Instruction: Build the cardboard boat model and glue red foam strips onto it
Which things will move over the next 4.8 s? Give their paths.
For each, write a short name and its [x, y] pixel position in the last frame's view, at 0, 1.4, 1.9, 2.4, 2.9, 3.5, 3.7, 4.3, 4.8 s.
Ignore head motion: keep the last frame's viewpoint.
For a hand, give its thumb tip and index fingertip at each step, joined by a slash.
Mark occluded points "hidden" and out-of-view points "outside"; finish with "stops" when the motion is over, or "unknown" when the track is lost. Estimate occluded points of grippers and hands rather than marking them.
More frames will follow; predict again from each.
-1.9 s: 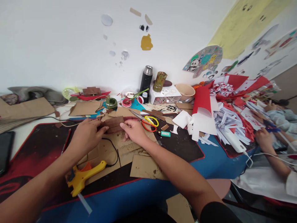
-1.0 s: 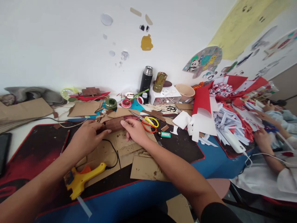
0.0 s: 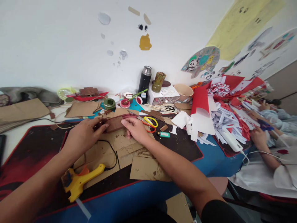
left hand: [106, 123]/[105, 121] [113, 124]/[113, 115] [102, 130]/[100, 129] [106, 128]/[106, 129] [109, 129]/[108, 131] stops
right hand: [120, 121]/[121, 124] [121, 122]/[123, 128] [120, 123]/[123, 128] [121, 123]/[120, 126] [125, 126]/[124, 125] [124, 127]/[124, 129] [124, 128]/[124, 129] [125, 126]/[124, 131] [125, 125]/[123, 129]

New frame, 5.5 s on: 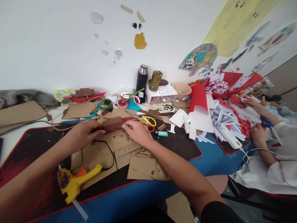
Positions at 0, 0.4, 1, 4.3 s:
left hand: [104, 130]/[102, 133] [100, 122]/[103, 120] [101, 123]/[104, 122] unknown

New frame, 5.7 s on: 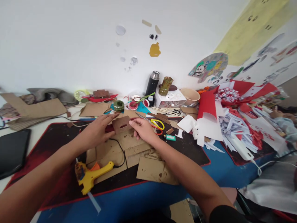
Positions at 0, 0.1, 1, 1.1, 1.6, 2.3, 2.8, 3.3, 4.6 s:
red and brown cardboard boat model: [121, 126] [122, 126] [120, 125] [120, 125] [120, 125] [124, 127] [125, 128] [123, 125] [102, 116]
yellow hot glue gun: [90, 177] [90, 177] [88, 177] [88, 177] [107, 147] [133, 145] [132, 149] [134, 145] [132, 132]
left hand: [114, 130]/[119, 114] [115, 130]/[119, 115] [96, 128]/[98, 117] [89, 128]/[92, 116] [77, 123]/[80, 114] [115, 135]/[114, 124] [120, 133]/[119, 128] [114, 127]/[119, 122] [91, 119]/[87, 111]
right hand: [128, 121]/[128, 125] [131, 120]/[130, 123] [93, 183]/[96, 168] [93, 182]/[93, 168] [110, 155]/[110, 151] [135, 149]/[129, 157] [135, 155]/[128, 162] [139, 149]/[130, 162] [125, 137]/[128, 142]

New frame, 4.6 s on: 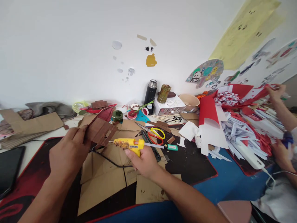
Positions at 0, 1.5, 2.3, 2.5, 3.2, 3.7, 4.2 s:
yellow hot glue gun: [131, 145] [124, 148] [126, 148] [125, 148] [125, 149] [125, 149] hidden
right hand: [124, 151]/[127, 156] [117, 155]/[121, 158] [119, 156]/[124, 160] [119, 156]/[121, 158] unknown

